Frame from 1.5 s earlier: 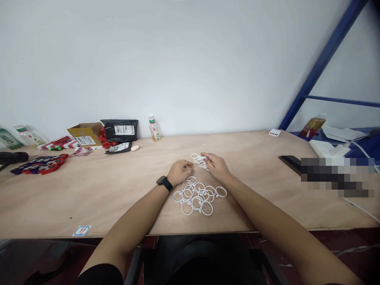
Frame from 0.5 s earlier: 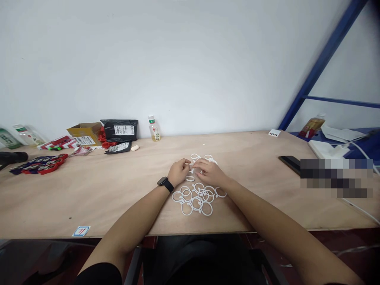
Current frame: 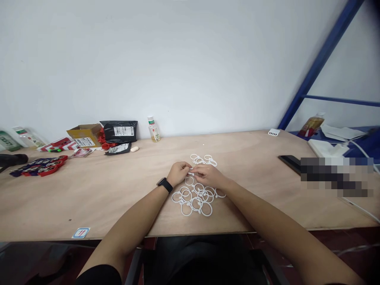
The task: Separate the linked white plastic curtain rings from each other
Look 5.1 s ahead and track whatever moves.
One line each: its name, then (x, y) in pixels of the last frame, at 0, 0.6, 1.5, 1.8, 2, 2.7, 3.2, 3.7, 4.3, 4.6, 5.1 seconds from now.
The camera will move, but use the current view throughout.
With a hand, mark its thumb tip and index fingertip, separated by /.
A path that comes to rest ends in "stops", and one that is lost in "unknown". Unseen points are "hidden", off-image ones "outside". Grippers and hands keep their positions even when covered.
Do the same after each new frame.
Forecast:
white plastic curtain ring: (191, 173) (196, 168) (202, 163) hidden hidden hidden hidden hidden hidden hidden hidden
white plastic curtain ring: (189, 181) (189, 181) (190, 174) (194, 174) (195, 173) (194, 165) hidden hidden hidden hidden hidden
white plastic curtain ring: hidden hidden hidden hidden hidden hidden (197, 182) (194, 170) (192, 171) (189, 164) hidden
white plastic curtain ring: (199, 188) (199, 188) (199, 188) (199, 188) (199, 188) (199, 188) (199, 188) (199, 188) (199, 188) (199, 188) (197, 180)
left hand: (187, 169)/(191, 169) (193, 166)/(197, 167) (188, 172)/(192, 169) (193, 171)/(195, 166) (194, 172)/(196, 168) (192, 167)/(192, 162) (192, 167)/(193, 169) (193, 167)/(194, 164) (188, 169)/(192, 168) (190, 168)/(193, 158) (195, 176)/(193, 177)
right hand: (195, 175)/(189, 173) (201, 170)/(193, 169) (201, 163)/(198, 161) (197, 170)/(193, 170) (199, 171)/(193, 170) (200, 167)/(194, 160) (198, 180)/(196, 182) (198, 167)/(196, 167) (195, 173)/(195, 174) (198, 169)/(197, 170) (197, 169)/(196, 167)

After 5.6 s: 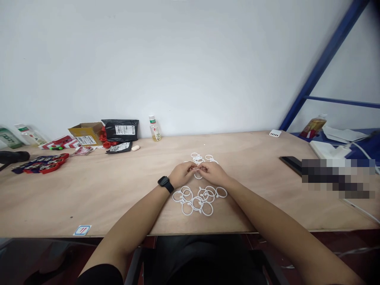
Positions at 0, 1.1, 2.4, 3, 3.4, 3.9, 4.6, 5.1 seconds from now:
white plastic curtain ring: (198, 174) (196, 165) hidden hidden hidden hidden hidden hidden
white plastic curtain ring: (210, 192) (210, 192) (198, 174) (196, 170) (202, 163) hidden hidden hidden
white plastic curtain ring: (203, 195) (203, 195) (203, 195) (203, 195) (203, 195) (195, 175) (198, 169) hidden
left hand: (197, 170)/(197, 168) (187, 166)/(193, 159) (196, 170)/(197, 171) (192, 170)/(196, 170) (193, 169)/(197, 164) (194, 173)/(193, 174) (196, 170)/(194, 170) (192, 168)/(190, 165)
right hand: (198, 170)/(199, 171) (199, 169)/(198, 165) (196, 171)/(196, 171) (195, 171)/(194, 169) (201, 165)/(199, 162) (199, 171)/(197, 172) (201, 169)/(196, 168) (206, 176)/(199, 175)

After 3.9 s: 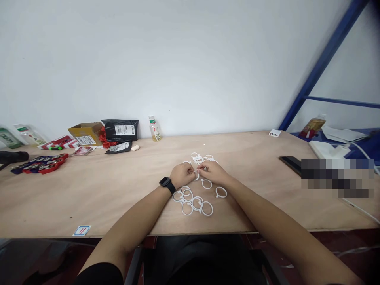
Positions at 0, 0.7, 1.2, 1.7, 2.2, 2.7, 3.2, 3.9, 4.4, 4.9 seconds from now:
white plastic curtain ring: (207, 184) (207, 184) (207, 184) (200, 176) (199, 173) (199, 173) (200, 174) (204, 166) hidden hidden
white plastic curtain ring: (221, 192) (221, 192) (221, 192) (221, 192) (221, 192) (221, 192) (221, 192) (221, 192) (209, 183) (195, 168)
left hand: (194, 173)/(193, 174) (196, 170)/(194, 170) (192, 168)/(190, 165) (199, 173)/(197, 174) (198, 173)/(196, 175) (199, 174)/(196, 176) (199, 174)/(195, 176) (197, 172)/(193, 172) (196, 169)/(195, 170) (191, 166)/(195, 164)
right hand: (199, 171)/(197, 172) (201, 169)/(196, 168) (206, 176)/(199, 174) (201, 171)/(199, 169) (199, 172)/(198, 173) (201, 173)/(199, 174) (201, 174)/(200, 174) (210, 172)/(202, 169) (209, 180)/(207, 181) (198, 168)/(198, 168)

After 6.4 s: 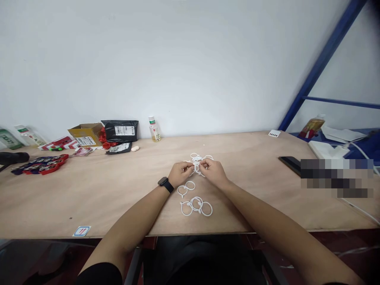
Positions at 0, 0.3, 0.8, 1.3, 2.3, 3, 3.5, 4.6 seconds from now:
white plastic curtain ring: (197, 168) (196, 168) (195, 170) (196, 170) (188, 162) hidden hidden hidden
white plastic curtain ring: (191, 185) (191, 185) (191, 185) (191, 185) (191, 185) (194, 166) (194, 167) (193, 163)
left hand: (193, 167)/(195, 167) (194, 167)/(196, 168) (192, 168)/(196, 167) (194, 169)/(196, 168) (189, 164)/(190, 155) (188, 166)/(193, 162) (189, 166)/(193, 162) (190, 165)/(192, 154)
right hand: (201, 166)/(199, 165) (200, 166)/(200, 167) (200, 167)/(199, 168) (200, 167)/(200, 168) (196, 174)/(195, 172) (197, 165)/(197, 166) (196, 166)/(196, 168) (197, 166)/(197, 164)

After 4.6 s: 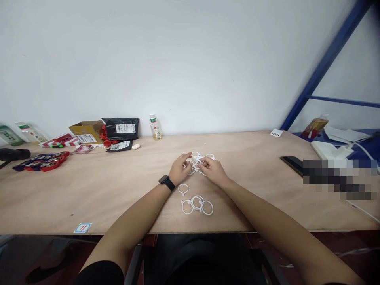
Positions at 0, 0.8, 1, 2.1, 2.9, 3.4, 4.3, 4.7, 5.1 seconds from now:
white plastic curtain ring: (183, 188) (194, 166) (195, 166) hidden hidden hidden hidden hidden hidden
white plastic curtain ring: (188, 207) (188, 207) (188, 207) (188, 207) (194, 178) (195, 168) (193, 162) hidden hidden
white plastic curtain ring: (198, 201) (198, 201) (198, 201) (198, 201) (198, 201) (198, 201) (198, 201) (200, 185) (195, 174)
white plastic curtain ring: (197, 203) (197, 203) (197, 203) (197, 203) (197, 203) (197, 203) (197, 203) (199, 189) (194, 180)
white plastic curtain ring: (207, 207) (207, 207) (207, 207) (207, 207) (207, 207) (207, 207) (207, 207) (206, 196) (198, 186)
left hand: (191, 164)/(193, 152) (189, 161)/(193, 162) (191, 164)/(194, 163) (189, 163)/(191, 157) (189, 162)/(194, 164) (193, 168)/(196, 168) (190, 165)/(192, 152) (192, 166)/(195, 159) (195, 169)/(198, 170)
right hand: (198, 165)/(198, 162) (195, 169)/(195, 171) (198, 163)/(198, 167) (189, 200)/(188, 190) (196, 174)/(194, 175) (196, 168)/(195, 169) (199, 170)/(196, 167) (200, 183)/(199, 185) (197, 170)/(196, 171)

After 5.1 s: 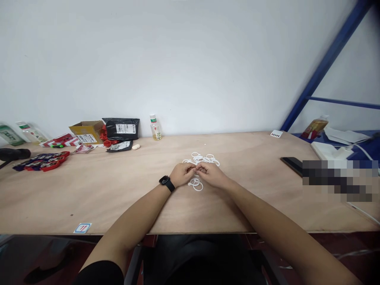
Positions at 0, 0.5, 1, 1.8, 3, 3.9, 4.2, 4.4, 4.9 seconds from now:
white plastic curtain ring: (195, 174) (197, 168) (196, 167) (190, 164) hidden hidden hidden hidden hidden
white plastic curtain ring: (194, 181) (194, 181) (194, 181) (192, 179) (194, 169) (200, 165) hidden hidden hidden
white plastic curtain ring: (198, 186) (198, 186) (198, 186) (198, 186) (198, 186) (196, 181) (197, 174) stops
left hand: (195, 169)/(198, 170) (193, 170)/(197, 168) (192, 170)/(197, 169) (190, 164)/(194, 160) (189, 166)/(196, 166) (195, 177)/(198, 176) (194, 170)/(195, 170) (196, 170)/(197, 169) (197, 173)/(196, 171)
right hand: (197, 170)/(196, 171) (198, 166)/(196, 163) (197, 167)/(195, 164) (192, 187)/(191, 183) (196, 168)/(196, 171) (200, 166)/(197, 166) (199, 169)/(195, 171) (198, 168)/(196, 170) (200, 172)/(197, 172)

